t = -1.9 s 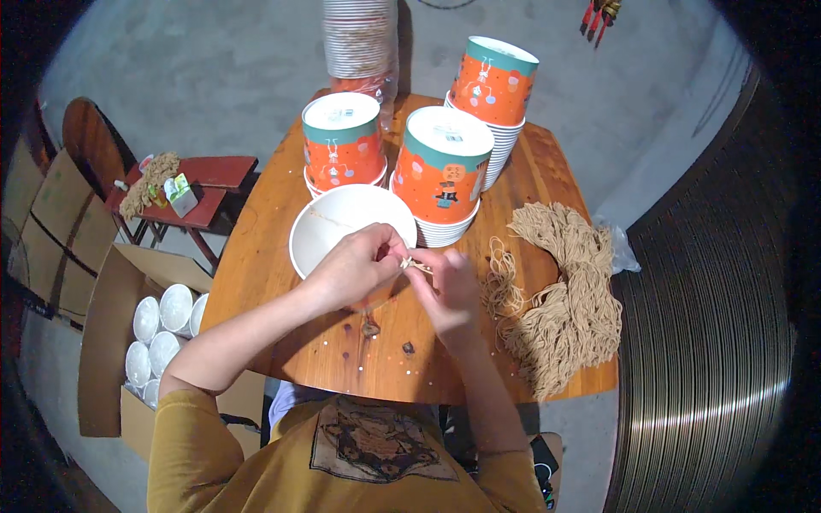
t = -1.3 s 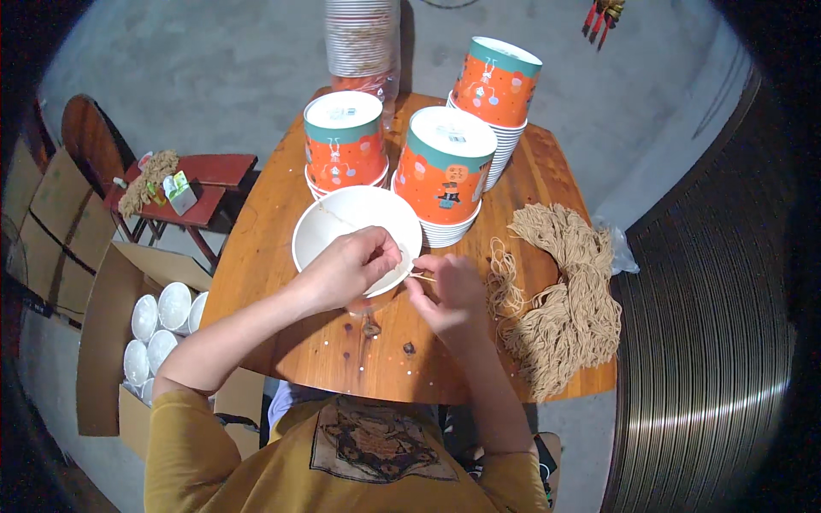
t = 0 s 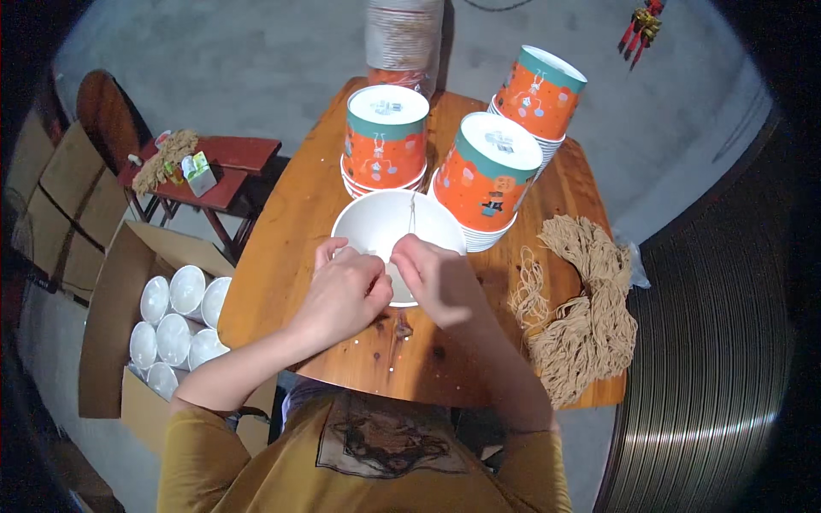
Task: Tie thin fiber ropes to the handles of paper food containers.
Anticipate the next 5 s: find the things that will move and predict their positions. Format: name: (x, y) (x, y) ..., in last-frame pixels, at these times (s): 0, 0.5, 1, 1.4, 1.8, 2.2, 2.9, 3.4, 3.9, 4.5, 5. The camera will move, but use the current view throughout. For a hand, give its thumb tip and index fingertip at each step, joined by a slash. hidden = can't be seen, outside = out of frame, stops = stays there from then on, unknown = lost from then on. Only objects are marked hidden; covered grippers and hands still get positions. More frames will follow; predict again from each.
orange and teal paper tub: (399, 249) (396, 252) (393, 249) (309, 223) (385, 90) (392, 120) stops
orange and teal paper tub: (486, 172) (486, 172) (486, 172) (486, 172) (486, 172) (486, 172) (494, 163) (622, 139) (439, 256) (409, 248) (419, 257)
thin tan fiber rope: (412, 223) (413, 223) (430, 228) hidden hidden hidden hidden hidden hidden hidden hidden
thin tan fiber rope: hidden hidden hidden hidden hidden hidden hidden hidden (528, 269) (600, 253) (613, 201)
left hand: (388, 281)/(374, 287) (373, 310)/(375, 294) (353, 299)/(358, 283) (297, 167)/(306, 159) (258, 115)/(268, 106) (314, 212)/(319, 207) (441, 250)/(441, 202) (467, 227)/(454, 169) (413, 317)/(434, 295) (401, 316)/(426, 289) (565, 221)/(571, 164)
right hand: (402, 259)/(406, 255) (403, 254)/(410, 254) (422, 252)/(429, 246) (371, 249)/(376, 242) (416, 138)/(410, 150) (405, 211)/(407, 199) (517, 149)/(523, 144) (677, 226)/(685, 223) (542, 271)/(548, 278) (624, 226)/(616, 226) (621, 196)/(614, 198)

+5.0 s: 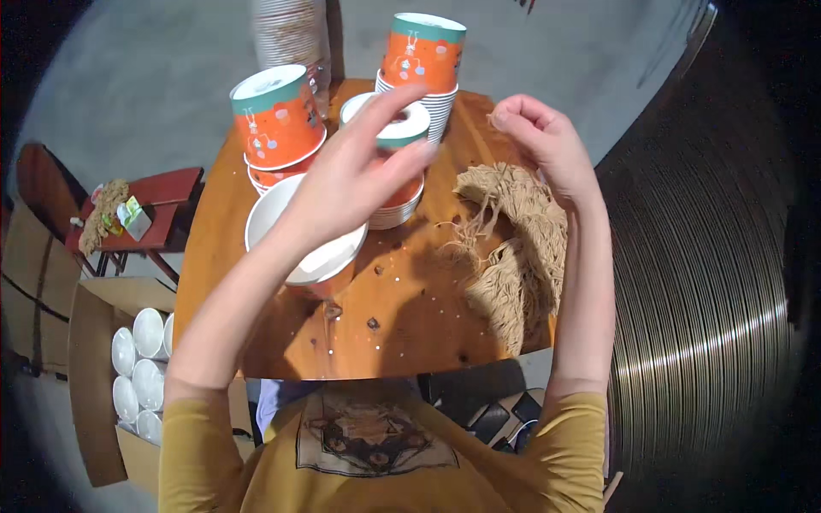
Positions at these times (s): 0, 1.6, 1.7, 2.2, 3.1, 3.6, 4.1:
orange and teal paper tub: (309, 240) (309, 240) (309, 240) (309, 240) (277, 238) (275, 245) (280, 246)
thin tan fiber rope: (491, 124) (377, 245) (374, 245) (380, 241) (322, 249) (314, 258) (329, 268)
left hand: (425, 153)/(424, 100) (356, 254)/(364, 239) (359, 253)/(359, 241) (372, 248)/(368, 236) (262, 279)/(295, 222) (266, 294)/(299, 238) (296, 292)/(320, 249)
right hand: (497, 117)/(493, 122) (390, 247)/(380, 250) (385, 253)/(376, 256) (380, 250)/(373, 250) (324, 255)/(332, 253) (321, 264)/(327, 261) (329, 272)/(337, 266)

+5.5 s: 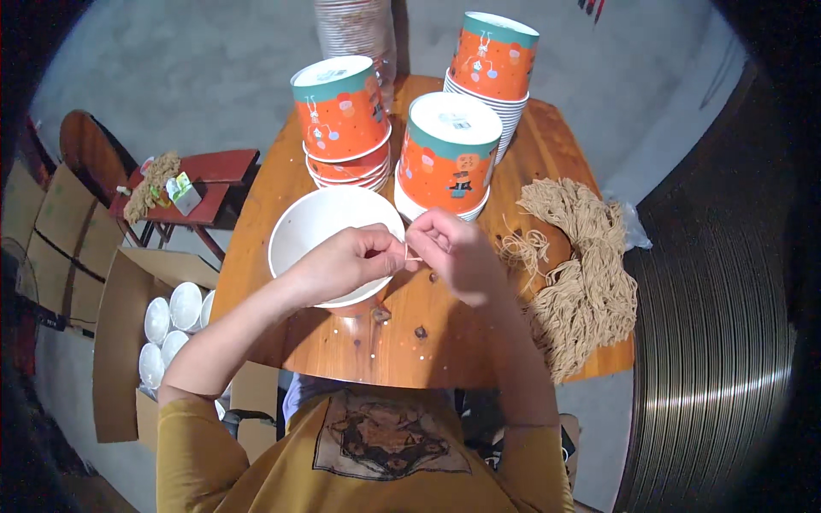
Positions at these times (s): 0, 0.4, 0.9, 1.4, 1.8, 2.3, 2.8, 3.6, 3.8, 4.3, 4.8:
left hand: (403, 260)/(405, 264) (402, 260)/(405, 268) (401, 257)/(407, 254) (393, 267)/(402, 248) (391, 265)/(409, 234) (392, 264)/(392, 255) (389, 265)/(386, 256) (398, 255)/(399, 229) (400, 257)/(402, 229) (393, 263)/(397, 245) (394, 263)/(391, 261)
right hand: (409, 241)/(411, 242) (413, 261)/(416, 261) (398, 277)/(398, 271) (411, 266)/(414, 257) (403, 263)/(405, 258) (401, 267)/(405, 262) (402, 270)/(411, 263) (411, 262)/(415, 249) (412, 263)/(413, 252) (417, 265)/(416, 258) (420, 272)/(420, 261)

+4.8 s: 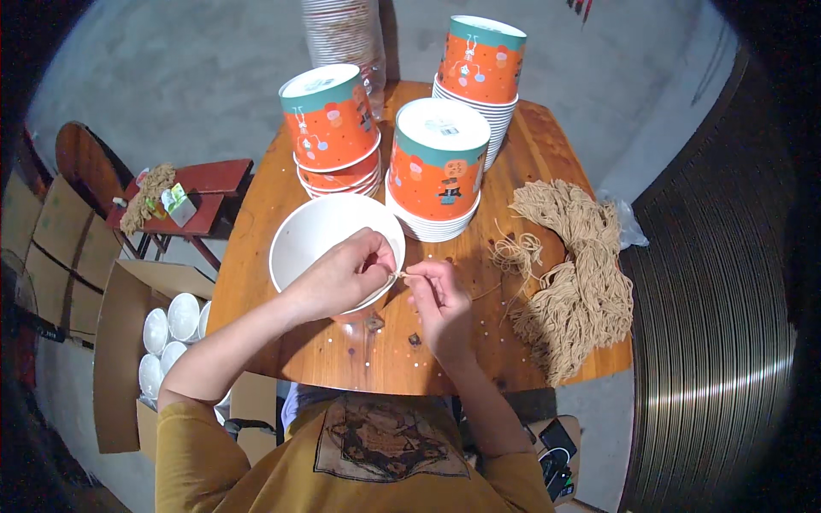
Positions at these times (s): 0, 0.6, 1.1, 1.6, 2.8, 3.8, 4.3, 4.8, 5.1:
thin tan fiber rope: (402, 274) (404, 279) (405, 286) (357, 280) (367, 278) (360, 268) (361, 272) (365, 279) (352, 280)
left hand: (385, 272)/(383, 270) (387, 264)/(383, 263) (367, 310)/(357, 297) (348, 294)/(341, 294) (355, 282)/(354, 292) (354, 285)/(350, 294) (355, 286)/(352, 291) (360, 321)/(339, 310) (343, 301)/(330, 304)
right hand: (412, 280)/(412, 269) (404, 282)/(413, 277) (424, 288)/(426, 281) (363, 267)/(364, 259) (390, 270)/(377, 267) (375, 278)/(370, 267) (371, 278)/(370, 269) (381, 261)/(371, 253) (367, 271)/(362, 262)

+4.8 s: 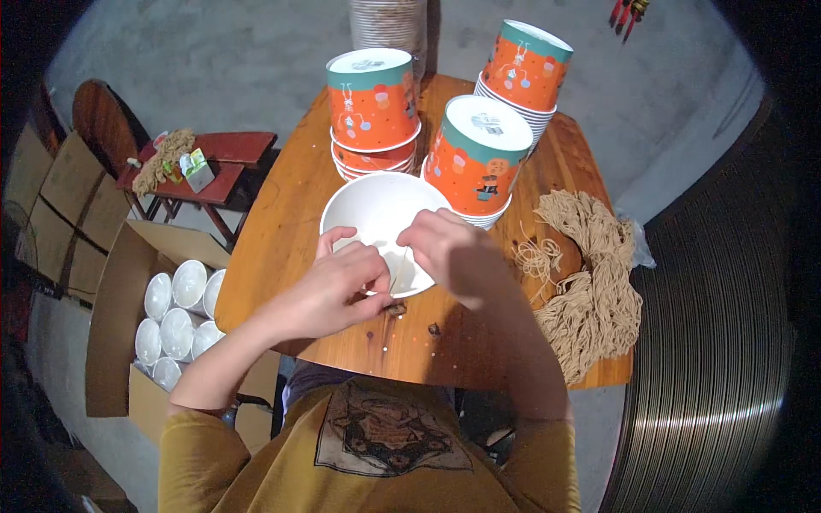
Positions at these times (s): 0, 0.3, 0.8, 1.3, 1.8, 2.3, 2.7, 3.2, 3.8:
orange and teal paper tub: (386, 236) (386, 247) (384, 243) (385, 244) (362, 235) (355, 229) stops
thin tan fiber rope: (400, 263) (387, 263) (381, 267) (378, 266) (417, 209) (416, 215) (419, 228) (444, 241) (424, 239)
left hand: (391, 304)/(371, 291) (375, 283)/(361, 285) (369, 308)/(363, 291) (365, 314)/(366, 307) (290, 232)/(296, 225) (285, 203)/(308, 190) (440, 278)/(437, 258) (398, 290)/(397, 284) (407, 269)/(411, 257)
right hand: (417, 247)/(408, 238) (402, 256)/(398, 246) (396, 240)/(405, 227) (395, 236)/(402, 230) (504, 217)/(497, 205) (480, 245)/(474, 244) (460, 252)/(446, 244) (467, 251)/(457, 246) (429, 267)/(429, 268)

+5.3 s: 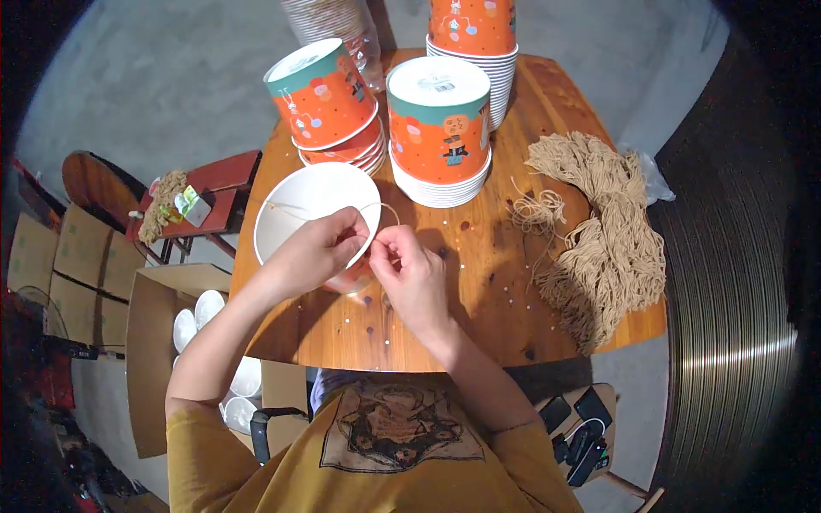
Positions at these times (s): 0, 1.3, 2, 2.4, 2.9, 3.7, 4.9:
orange and teal paper tub: (318, 228) (328, 227) (330, 225) (333, 224) (331, 225) (337, 219) (340, 218)
thin tan fiber rope: (385, 209) (388, 219) (387, 216) (398, 210) (390, 227) (380, 223) (392, 225)
left hand: (361, 243)/(365, 243) (382, 229)/(382, 230) (389, 232)/(388, 232) (391, 227)/(393, 228) (384, 229)/(388, 223) (368, 232)/(375, 215) (379, 228)/(374, 204)
right hand: (374, 248)/(384, 239) (374, 189)/(367, 184) (376, 189)/(376, 186) (406, 230)/(412, 227) (381, 246)/(384, 240) (391, 232)/(402, 225) (396, 235)/(405, 224)

